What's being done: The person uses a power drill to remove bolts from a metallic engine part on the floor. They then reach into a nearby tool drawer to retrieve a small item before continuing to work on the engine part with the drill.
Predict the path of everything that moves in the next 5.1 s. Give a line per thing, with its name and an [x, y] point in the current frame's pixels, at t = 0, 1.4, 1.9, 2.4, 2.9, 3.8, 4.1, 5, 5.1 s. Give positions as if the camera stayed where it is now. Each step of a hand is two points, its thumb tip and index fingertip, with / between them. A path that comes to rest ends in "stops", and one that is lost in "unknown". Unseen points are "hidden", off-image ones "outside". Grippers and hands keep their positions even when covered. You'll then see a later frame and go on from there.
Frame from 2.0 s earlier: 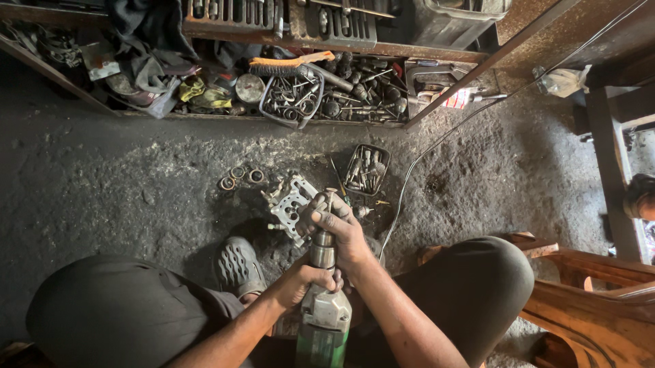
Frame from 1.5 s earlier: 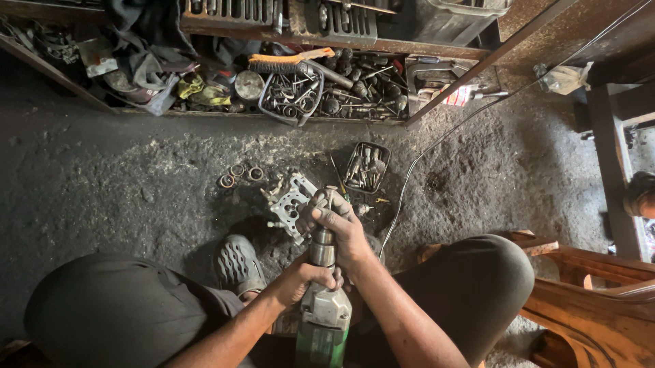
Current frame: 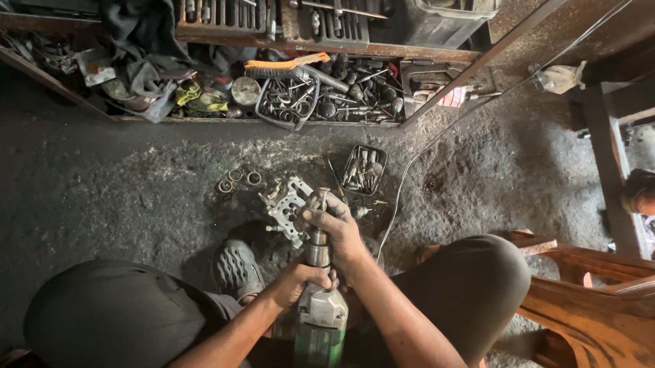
right hand: [308, 215]/[311, 211] [306, 198]/[301, 190] [307, 198]/[307, 193] [310, 198]/[314, 190] [308, 198]/[312, 191] [338, 193]/[319, 194] [338, 193]/[319, 194] [333, 196]/[312, 192] [334, 196]/[314, 191]

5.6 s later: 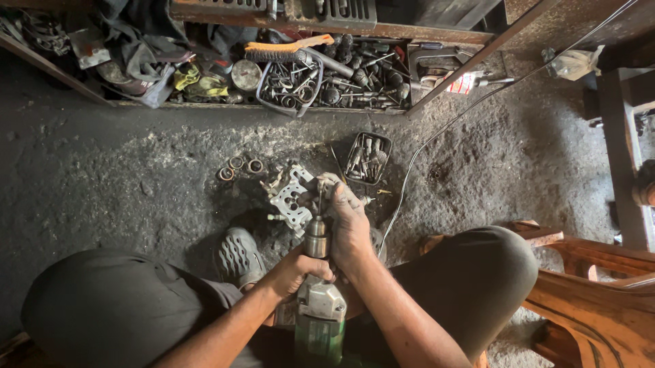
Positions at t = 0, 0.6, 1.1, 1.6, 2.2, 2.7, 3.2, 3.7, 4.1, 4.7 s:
right hand: [340, 187]/[321, 178] [342, 185]/[318, 186] [340, 189]/[314, 187] [336, 192]/[316, 184] [334, 193]/[318, 180] [336, 194]/[317, 184] [335, 194]/[317, 184] [333, 197]/[319, 183] stops

